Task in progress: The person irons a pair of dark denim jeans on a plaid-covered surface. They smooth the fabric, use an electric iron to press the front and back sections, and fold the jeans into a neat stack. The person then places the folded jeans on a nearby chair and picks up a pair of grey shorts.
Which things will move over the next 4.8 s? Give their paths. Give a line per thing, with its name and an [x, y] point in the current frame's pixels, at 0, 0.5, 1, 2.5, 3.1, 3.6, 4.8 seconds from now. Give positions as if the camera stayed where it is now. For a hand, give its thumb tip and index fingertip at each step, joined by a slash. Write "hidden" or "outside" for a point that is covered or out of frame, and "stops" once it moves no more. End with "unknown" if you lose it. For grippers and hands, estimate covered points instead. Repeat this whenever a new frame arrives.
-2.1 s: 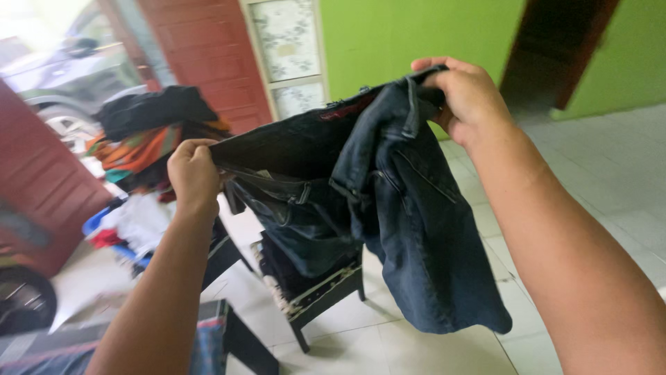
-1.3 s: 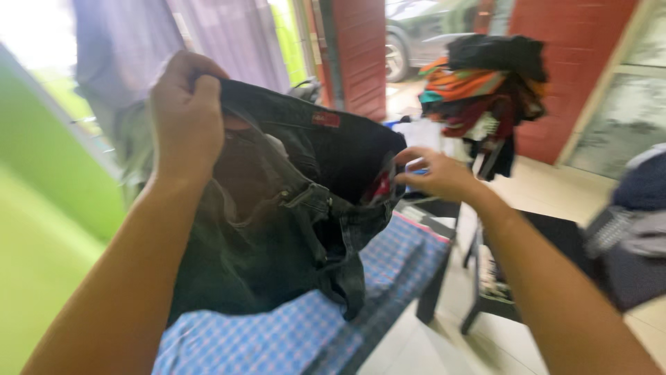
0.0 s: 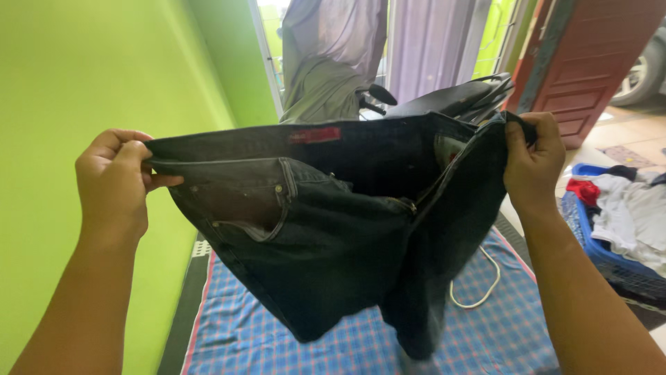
dark denim jeans: [354, 224] [352, 322] [351, 317] [353, 320] [351, 322] stops
left hand: [142, 151]/[152, 145] [277, 266]/[277, 264] [325, 288]/[325, 286] [344, 298]/[343, 294] [344, 310]/[343, 300] [346, 312]/[344, 301] [340, 298]/[339, 298]
right hand: [507, 124]/[509, 132] [379, 253]/[377, 246] [357, 296]/[359, 284] [354, 301]/[367, 292] [349, 306]/[354, 296] [349, 297]/[353, 301] [350, 299]/[353, 303]

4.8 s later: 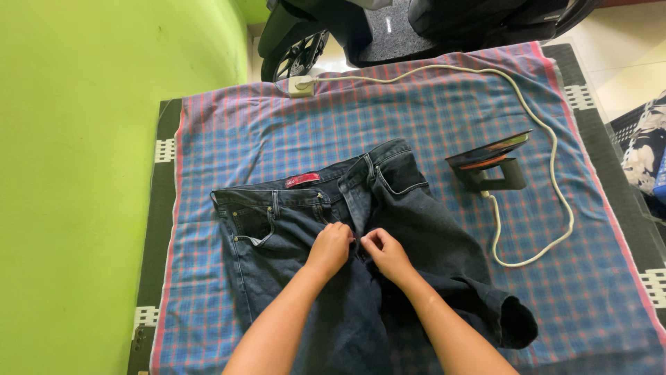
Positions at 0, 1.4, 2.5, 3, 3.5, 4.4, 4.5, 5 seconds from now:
dark denim jeans: [362, 273] [360, 315] [395, 357] [405, 347] [387, 330] [388, 338] [391, 339] [407, 352]
left hand: [349, 237]/[347, 237] [328, 236]/[321, 227] [376, 261]/[374, 261] [390, 245]/[383, 240] [371, 230]/[370, 230] [391, 252]/[385, 231] [388, 253]/[385, 233] [403, 288]/[403, 272]
right hand: [362, 240]/[365, 242] [399, 272]/[397, 250] [414, 317]/[403, 308] [440, 298]/[437, 284] [396, 295]/[396, 284] [404, 264]/[405, 245] [412, 265]/[406, 246] [427, 274]/[423, 266]

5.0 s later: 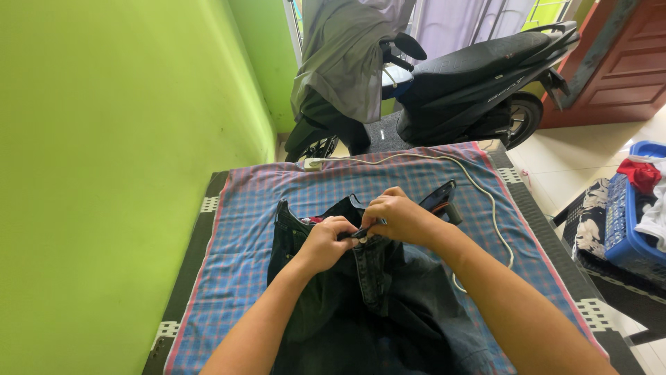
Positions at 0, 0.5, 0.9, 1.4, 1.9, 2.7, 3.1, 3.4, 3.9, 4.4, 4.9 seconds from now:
dark denim jeans: [364, 302] [364, 305] [361, 304] [363, 305] [361, 305] [358, 258] [358, 258] [358, 258] [358, 258] [345, 288] [337, 267]
electric iron with white cord: [441, 204] [441, 204] [441, 204] [441, 204] [441, 204] [441, 204] [440, 200] [474, 201] [492, 206] stops
left hand: [357, 243]/[358, 235] [355, 237]/[352, 231] [354, 238]/[355, 235] [356, 246]/[352, 242] [356, 243]/[351, 243] [422, 241]/[416, 232] [455, 211]/[447, 215] [486, 215]/[481, 212] [460, 226]/[457, 226] [270, 253]/[268, 242] [261, 199]/[267, 200]
right hand: [370, 232]/[367, 226] [365, 234]/[363, 224] [362, 250]/[368, 229] [361, 256]/[365, 236] [373, 266]/[358, 233] [459, 286]/[463, 277] [537, 261]/[542, 261] [565, 225]/[570, 223] [539, 184]/[539, 182] [358, 267]/[371, 272] [387, 251]/[393, 237]

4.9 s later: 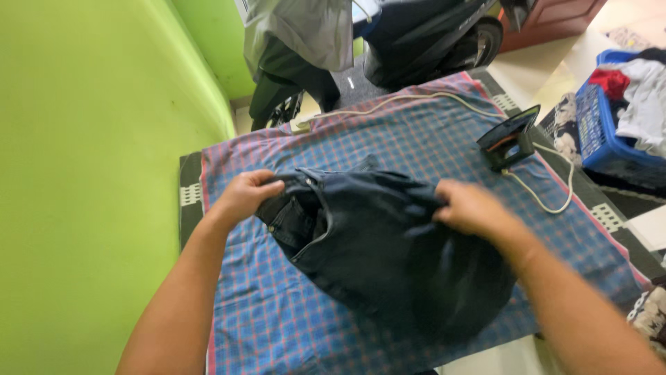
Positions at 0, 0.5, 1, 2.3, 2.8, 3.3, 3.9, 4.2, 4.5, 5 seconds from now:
dark denim jeans: [385, 245] [344, 213] [345, 214] [402, 140] [355, 24] [359, 168] [359, 208] [346, 211] [349, 212] [353, 201]
left hand: [284, 185]/[287, 186] [247, 240]/[248, 241] [251, 273]/[257, 276] [164, 68]/[180, 83] outside [277, 246]/[271, 255] [297, 312]/[291, 319] [305, 295]/[293, 291] [298, 262]/[291, 263] [344, 195]/[344, 189]
right hand: [436, 217]/[439, 201] [448, 178]/[452, 172] [435, 220]/[441, 216] outside outside [508, 156]/[507, 164] [499, 229]/[502, 236] [480, 227]/[490, 229] [461, 194]/[465, 194] [441, 163]/[440, 168]

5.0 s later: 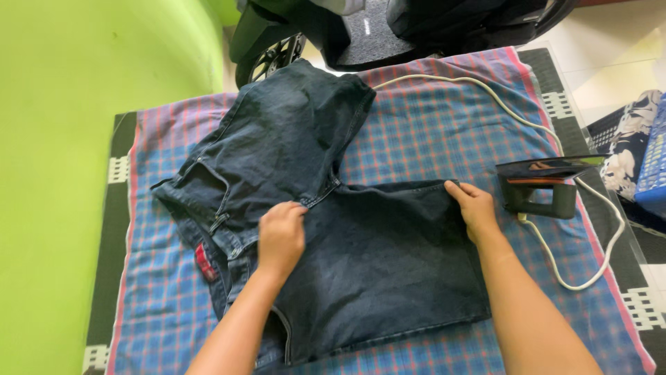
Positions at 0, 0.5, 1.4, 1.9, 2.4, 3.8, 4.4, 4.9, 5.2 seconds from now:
dark denim jeans: [317, 219] [313, 211] [315, 205] [311, 211] [308, 218] [305, 225] [308, 219] stops
electric iron with white cord: [543, 186] [543, 186] [543, 186] [441, 205] [400, 210] [370, 251] [370, 248] [367, 246] [369, 242]
left hand: [299, 218]/[301, 210] [341, 186]/[332, 176] [384, 237]/[369, 202] [369, 261]/[350, 231] [364, 268]/[345, 241] [325, 276]/[340, 283] [331, 270]/[345, 274] [334, 271]/[348, 274] [339, 272]/[354, 276]
right hand: [448, 185]/[445, 188] [446, 182]/[452, 190] [491, 213]/[511, 215] [435, 215]/[452, 203] [387, 204]/[409, 199] [354, 248]/[375, 239] [354, 244]/[375, 236] [354, 243]/[375, 234] [356, 241]/[376, 230]

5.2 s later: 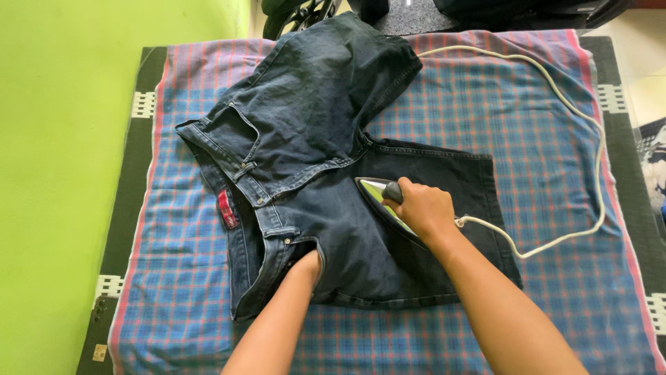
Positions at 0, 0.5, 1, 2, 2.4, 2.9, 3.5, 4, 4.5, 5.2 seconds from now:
electric iron with white cord: [393, 206] [392, 206] [416, 191] [414, 192] [415, 193] [380, 273] [396, 251] [388, 253] [366, 263] [363, 279]
left hand: [358, 233]/[371, 239] [365, 227]/[378, 232] [371, 223]/[384, 227] [263, 242]/[252, 240] [260, 238]/[257, 240] [264, 236]/[258, 242] [297, 252]/[285, 252] [311, 245]/[334, 258] [290, 263]/[284, 273] [263, 236]/[262, 234]
right hand: [382, 202]/[404, 195] [383, 199]/[404, 193] [402, 185]/[426, 179] [401, 183]/[425, 179] [402, 183]/[425, 178] [365, 294]/[372, 275] [382, 250]/[404, 242] [377, 246]/[397, 239] [353, 269]/[369, 255] [349, 302]/[357, 282]

